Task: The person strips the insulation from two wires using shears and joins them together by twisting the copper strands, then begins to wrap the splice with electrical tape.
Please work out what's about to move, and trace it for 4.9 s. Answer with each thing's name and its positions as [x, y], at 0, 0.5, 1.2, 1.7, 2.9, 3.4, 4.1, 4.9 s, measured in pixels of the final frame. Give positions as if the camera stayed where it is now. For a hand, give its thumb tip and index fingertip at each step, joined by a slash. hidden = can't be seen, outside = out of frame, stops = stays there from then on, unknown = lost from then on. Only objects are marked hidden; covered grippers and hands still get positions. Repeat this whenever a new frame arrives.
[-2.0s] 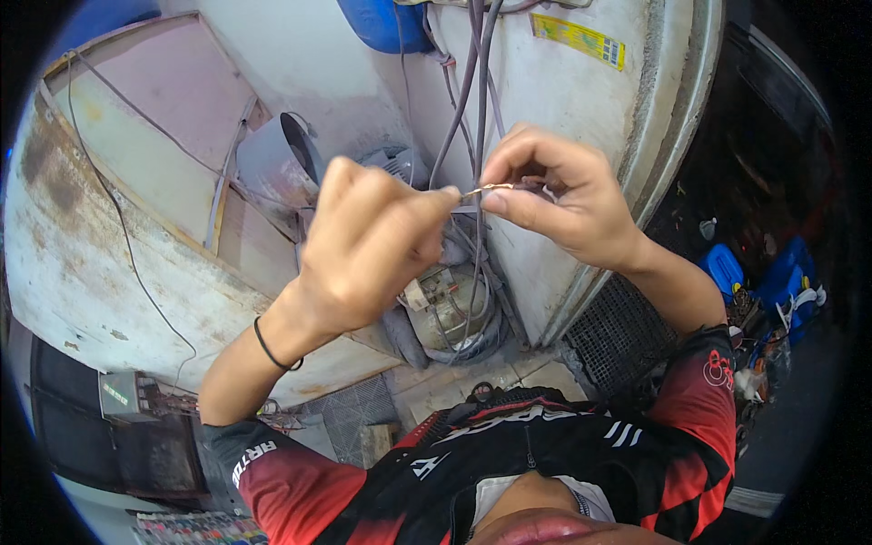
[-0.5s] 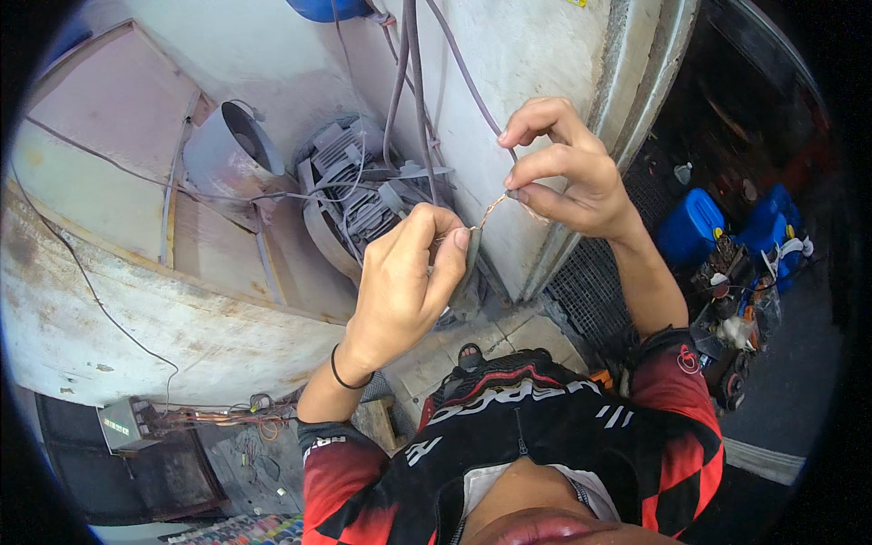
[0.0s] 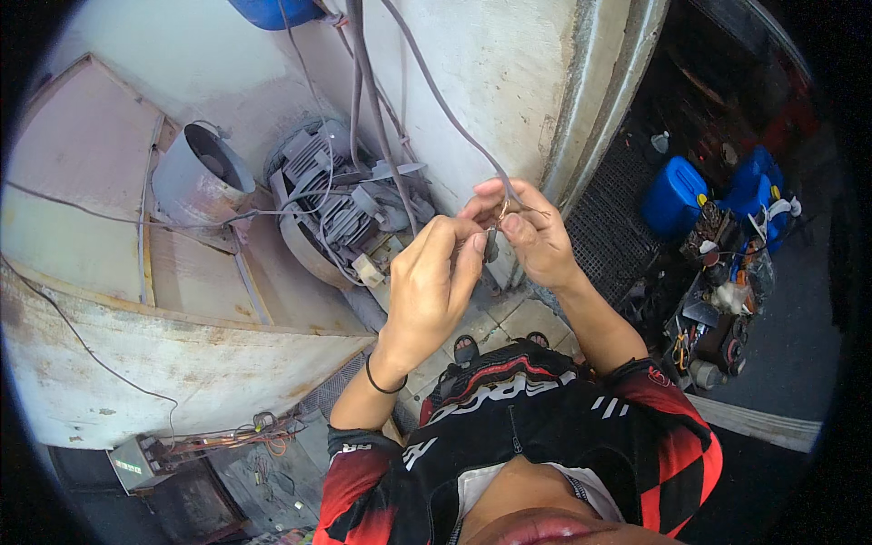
short grey-green cable with stripped copper ends: [490, 245] [496, 242] [507, 258] [493, 238] [466, 255] [444, 267] [438, 274] [447, 259]
long purple-grey cable with stripped copper ends: [490, 161] [486, 164] [503, 145] [501, 157] [508, 170] [506, 176] [491, 182] [396, 121]
left hand: [476, 241]/[474, 239] [477, 234]/[478, 235] [452, 234]/[438, 205] [487, 248]/[482, 233] [453, 251]/[452, 252] [428, 258]/[427, 252] [421, 263]/[426, 260] [417, 250]/[419, 250]
right hand: [505, 219]/[485, 178] [524, 186]/[486, 183] [522, 181]/[506, 185] [516, 187]/[506, 187] [515, 202]/[497, 201] [517, 242]/[501, 230] [514, 245]/[492, 230] [504, 245]/[501, 193]

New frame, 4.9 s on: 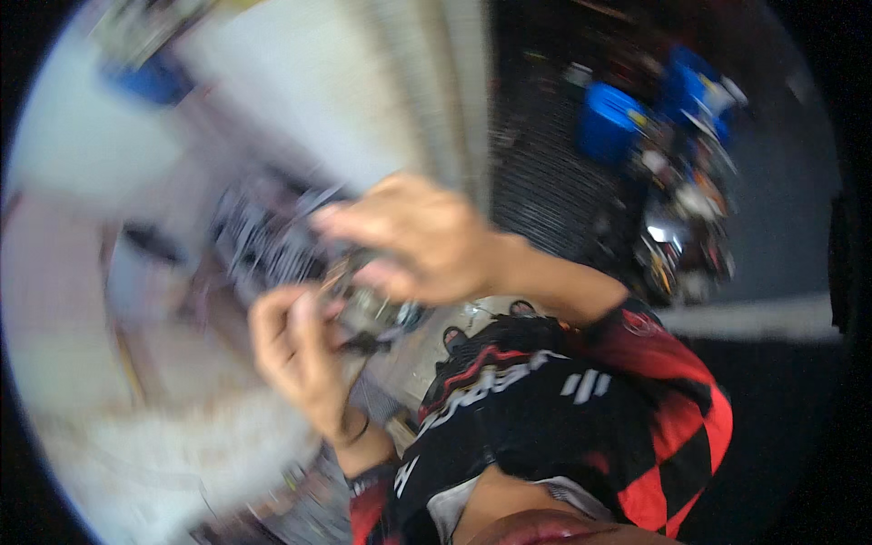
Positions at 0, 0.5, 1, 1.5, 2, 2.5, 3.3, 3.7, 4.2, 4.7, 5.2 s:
short grey-green cable with stripped copper ends: [331, 293] [297, 309] [306, 311] [340, 326] [353, 309] [334, 348] [356, 303] [378, 302] [372, 302] [372, 305] [369, 299]
long purple-grey cable with stripped copper ends: [236, 192] [198, 184] [216, 190] [244, 208] [278, 229] [328, 237] [328, 225] [330, 224] [326, 222] [332, 222] [327, 229]
roll of black electrical tape: hidden hidden hidden hidden [682, 214] [395, 280] [344, 286] [378, 283] [370, 283] [355, 285] [363, 273]
left hand: [299, 297]/[304, 294] [263, 283]/[269, 278] [271, 272]/[266, 270] [286, 299]/[272, 294] [330, 311]/[328, 302] [340, 318]/[332, 314] [348, 316]/[327, 300] [342, 309]/[334, 300] [336, 309]/[327, 303] [344, 310]/[335, 305] [367, 300]/[337, 287]
right hand: [368, 263]/[333, 220] [634, 233]/[634, 234] [667, 259]/[667, 259] [655, 259]/[658, 256] [675, 209]/[679, 204] [425, 309]/[404, 292] [373, 325]/[364, 308] [401, 315]/[386, 313] [396, 315]/[377, 316] [393, 322]/[374, 312] [389, 319]/[376, 300]

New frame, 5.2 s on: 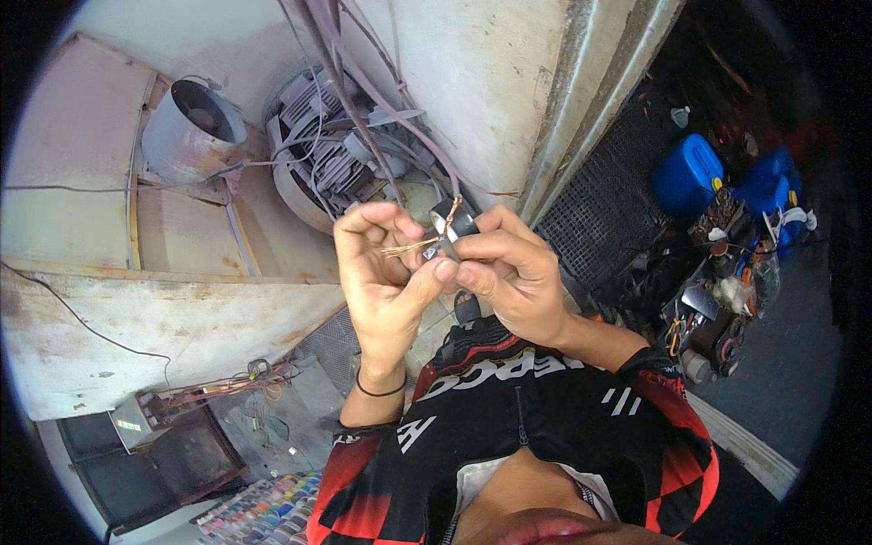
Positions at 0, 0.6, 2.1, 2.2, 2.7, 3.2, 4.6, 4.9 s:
short grey-green cable with stripped copper ends: [448, 249] [333, 248] [363, 208] [350, 219] [355, 226] [358, 222] [371, 234] [389, 241]
long purple-grey cable with stripped copper ends: [439, 155] [300, 130] [393, 112] [388, 119] [391, 126] [397, 126] [410, 139] [426, 141]
roll of black electrical tape: [452, 218] [583, 241] hidden hidden hidden hidden hidden hidden
shears with yellow and black handles: [676, 330] [676, 330] [578, 283] [522, 287] [434, 244] [434, 240] [440, 222] [441, 200]
left hand: [451, 252]/[423, 223] [315, 256]/[346, 239] [356, 234]/[340, 219] [344, 247]/[329, 230] [346, 252]/[331, 237] [351, 249]/[335, 231] [364, 248]/[348, 236] [378, 266]/[389, 259]
right hand: [456, 277]/[452, 252] [574, 255]/[587, 232] [576, 328]/[569, 287] [529, 338]/[506, 272] [446, 308]/[425, 233] [445, 307]/[424, 229] [430, 264]/[417, 202] [425, 235]/[416, 185]

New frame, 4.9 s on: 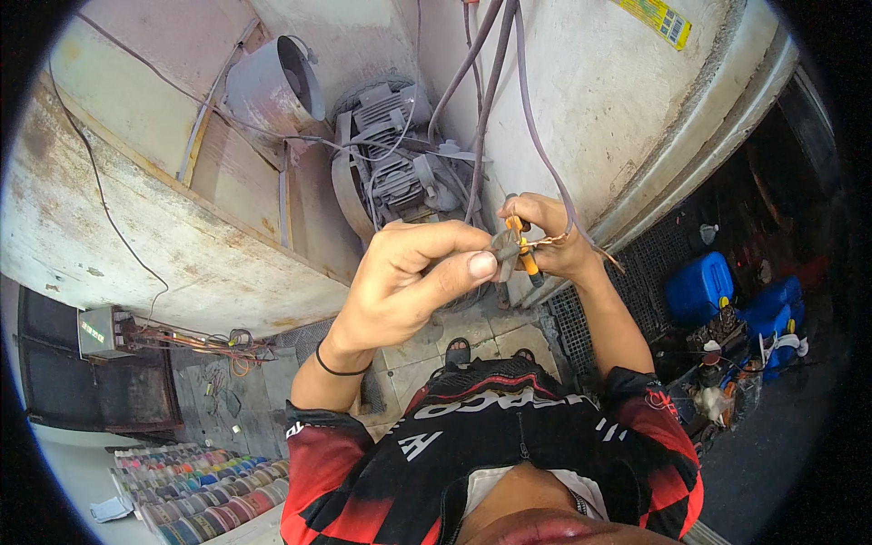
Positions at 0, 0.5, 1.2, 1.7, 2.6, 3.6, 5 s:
short grey-green cable with stripped copper ends: [501, 248] [469, 198] [474, 198] [471, 168] [475, 151] [471, 162] [492, 165]
long purple-grey cable with stripped copper ends: [559, 184] [524, 144] [537, 137] [524, 114] [525, 98] [533, 118] [529, 105]
shears with yellow and black handles: [519, 237] [519, 260] [507, 238] [522, 247] [514, 231] [516, 241] [513, 248]
left hand: [490, 263]/[491, 263] [434, 231]/[446, 214] [454, 208]/[451, 212] [441, 199]/[444, 187] [463, 171]/[453, 186] [481, 191]/[458, 158] [509, 212]/[457, 187]
right hand: [493, 263]/[502, 218] [507, 311]/[509, 259] [484, 266]/[498, 217] [507, 294]/[511, 246] [493, 266]/[503, 216] [495, 287]/[504, 237] [487, 291]/[502, 241]

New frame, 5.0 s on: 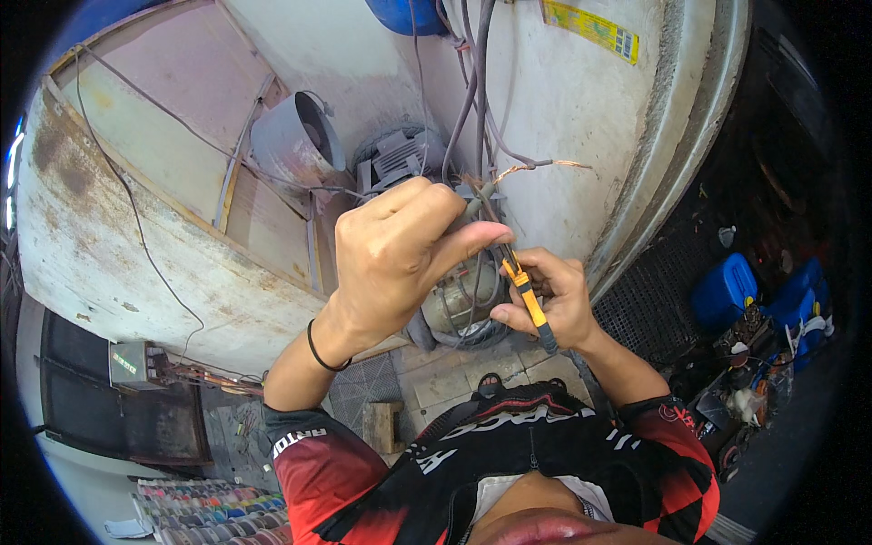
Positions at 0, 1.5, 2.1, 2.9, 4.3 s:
short grey-green cable with stripped copper ends: [477, 202] [500, 217] [503, 208] [513, 202] [536, 195]
long purple-grey cable with stripped copper ends: [501, 147] [519, 155] [516, 149] [539, 159] [536, 121]
shears with yellow and black handles: [515, 272] [526, 269] [526, 263] [539, 263] [554, 311]
left hand: [497, 239]/[450, 223] [511, 243]/[483, 228] [516, 231]/[482, 224] [511, 217]/[505, 204] [522, 204]/[539, 183]
right hand: [494, 313]/[505, 267] [496, 304]/[510, 248] [499, 304]/[515, 246] [518, 317]/[524, 254] [555, 383]/[529, 336]

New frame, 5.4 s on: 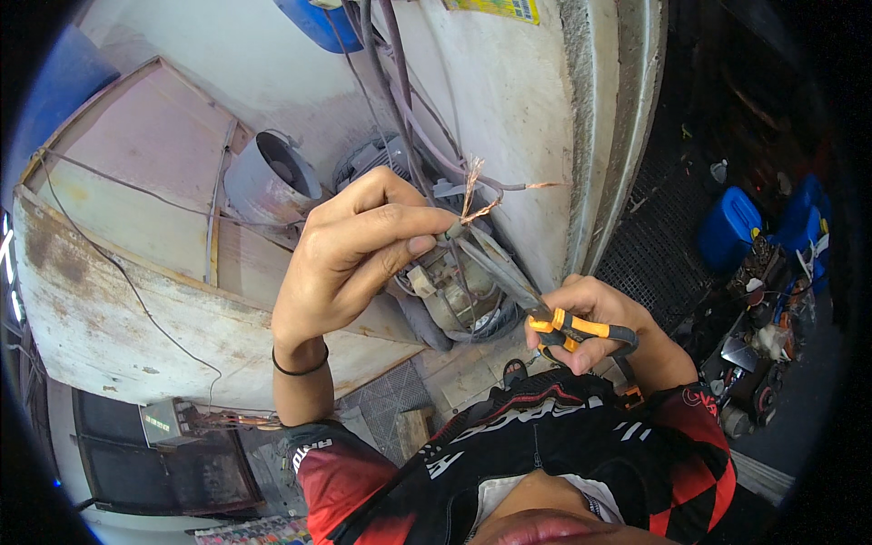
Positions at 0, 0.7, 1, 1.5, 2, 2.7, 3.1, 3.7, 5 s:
short grey-green cable with stripped copper ends: [448, 232] [439, 234] [444, 240] [443, 238] [444, 245] [443, 243] [443, 250] [445, 258] [458, 247]
shears with yellow and black handles: [545, 313] [536, 322] [534, 329] [534, 330] [534, 329] [531, 331] [532, 337] [530, 342] [533, 348]
left hand: [424, 247]/[447, 219] [418, 244]/[434, 217] [421, 249]/[441, 221] [424, 247]/[438, 222] [412, 253]/[436, 225] [412, 254]/[436, 227] [407, 266]/[439, 233] [406, 271]/[440, 240] [431, 234]/[461, 220]
right hand: [571, 378]/[540, 346] [564, 387]/[538, 354] [574, 398]/[533, 360] [572, 398]/[531, 364] [578, 389]/[533, 366] [558, 400]/[530, 364] [554, 406]/[533, 371] [546, 411]/[529, 374] [528, 420]/[517, 377]

